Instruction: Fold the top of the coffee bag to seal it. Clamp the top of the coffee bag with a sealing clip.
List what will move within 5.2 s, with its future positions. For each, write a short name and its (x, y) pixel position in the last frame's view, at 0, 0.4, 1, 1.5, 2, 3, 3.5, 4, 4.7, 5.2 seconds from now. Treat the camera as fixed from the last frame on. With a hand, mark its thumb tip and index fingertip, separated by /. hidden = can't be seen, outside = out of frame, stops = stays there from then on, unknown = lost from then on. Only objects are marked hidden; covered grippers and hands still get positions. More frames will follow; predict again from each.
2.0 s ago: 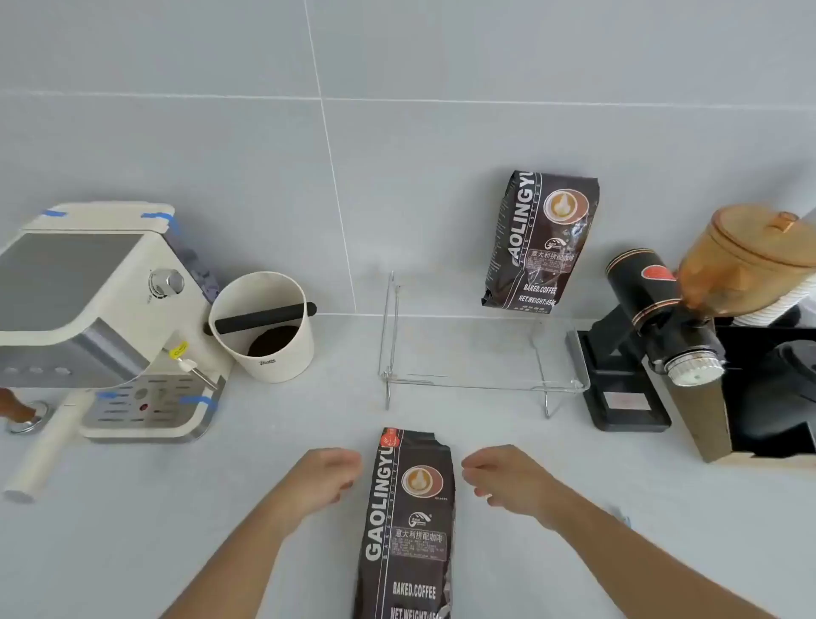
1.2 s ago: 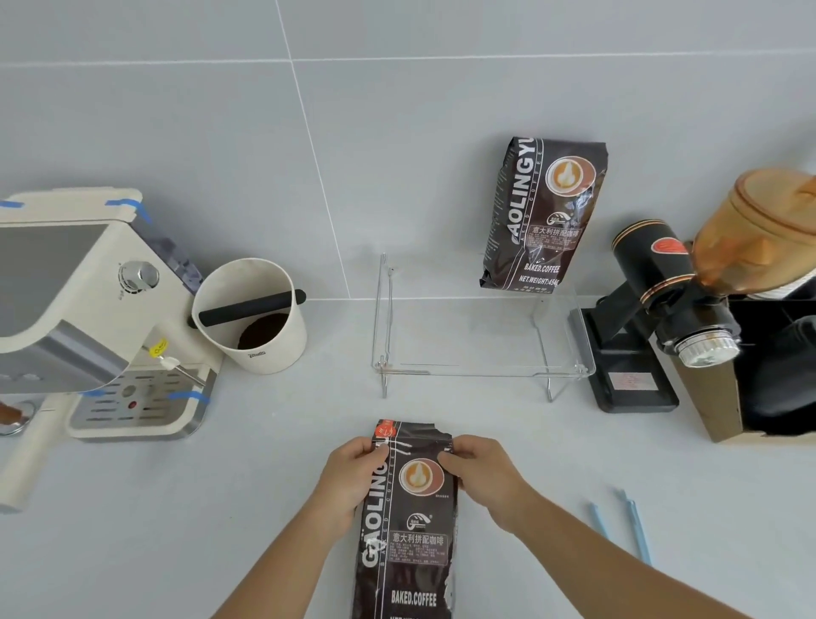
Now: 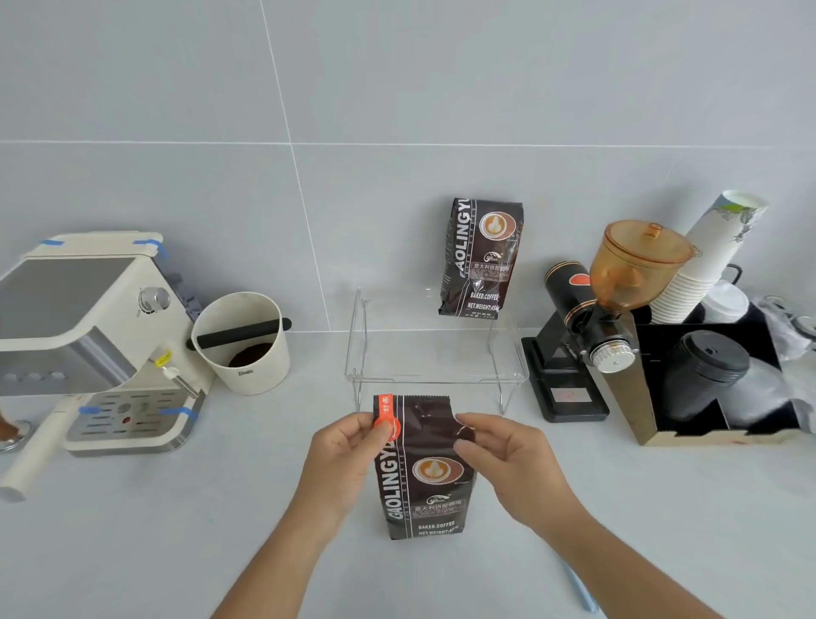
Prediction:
dark brown coffee bag: (425, 472) (424, 476) (423, 490) (424, 492) (429, 491) stops
light blue sealing clip: (580, 587) (580, 587) (580, 587) (580, 587) (580, 587) (580, 587) (580, 587) (578, 554) (581, 532) (585, 447)
left hand: (389, 425)/(400, 426) (387, 417)/(376, 394) (396, 452)/(398, 420) (399, 443)/(401, 435) (405, 472)/(409, 442) (394, 465)/(405, 458) (390, 466)/(403, 460) (391, 463)/(402, 458) (391, 459)/(397, 453) (388, 454)/(398, 446)
right hand: (456, 447)/(452, 421) (449, 428)/(451, 404) (440, 449)/(426, 432) (440, 439)/(434, 443) (441, 437)/(435, 441) (455, 461)/(443, 460) (471, 468)/(466, 460) (583, 536)/(595, 549) (586, 519)/(590, 526) (591, 435)/(589, 437)

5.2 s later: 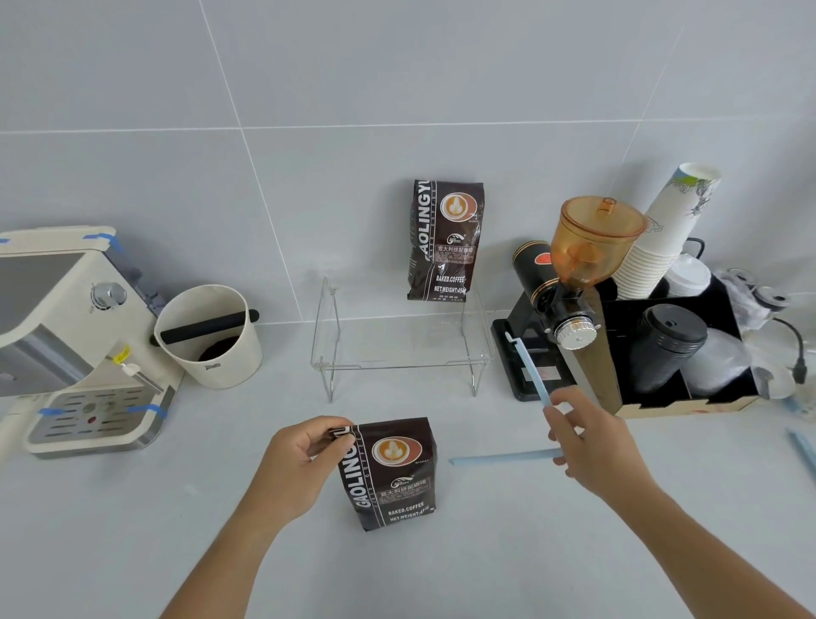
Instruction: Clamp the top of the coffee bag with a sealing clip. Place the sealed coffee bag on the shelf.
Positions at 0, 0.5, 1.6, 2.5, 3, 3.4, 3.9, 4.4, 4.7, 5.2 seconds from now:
light blue sealing clip: (533, 421) (456, 397) (393, 423) (380, 422) (371, 425) (369, 431) (372, 433) (369, 434) (370, 429) (375, 426)
left hand: (349, 439)/(358, 431) (339, 438)/(351, 423) (339, 433)/(341, 423) (333, 424)/(338, 417) (337, 449)/(337, 405) (331, 451)/(338, 437) (328, 446)/(335, 445) (326, 451)/(337, 441) (342, 467)/(342, 445) (363, 500)/(355, 458)
right hand: (549, 410)/(546, 412) (486, 387)/(481, 394) (438, 440)/(415, 418) (410, 423)/(398, 412) (409, 421)/(398, 413) (413, 427)/(401, 419) (414, 428)/(407, 423) (407, 439)/(400, 423) (414, 451)/(404, 418) (417, 480)/(407, 448)

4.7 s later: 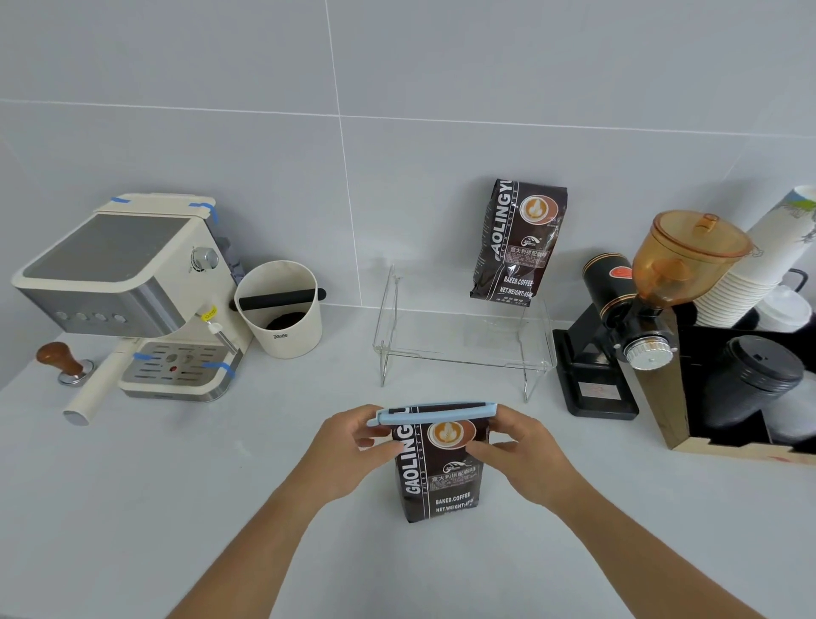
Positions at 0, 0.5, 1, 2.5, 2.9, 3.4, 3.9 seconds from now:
dark brown coffee bag: (440, 465) (438, 463) (439, 446) (431, 236) (432, 248) (434, 239) (435, 237)
light blue sealing clip: (435, 413) (434, 413) (435, 391) (429, 167) (432, 193) (433, 190) (434, 183)
left hand: (400, 446)/(401, 425) (413, 482)/(408, 441) (413, 466)/(414, 444) (400, 247)/(414, 232) (407, 254)/(419, 247) (412, 254)/(422, 241) (413, 248)/(421, 238)
right hand: (469, 444)/(463, 410) (467, 473)/(460, 441) (465, 458)/(468, 426) (460, 250)/(455, 237) (456, 261)/(449, 249) (453, 250)/(449, 231) (454, 250)/(448, 233)

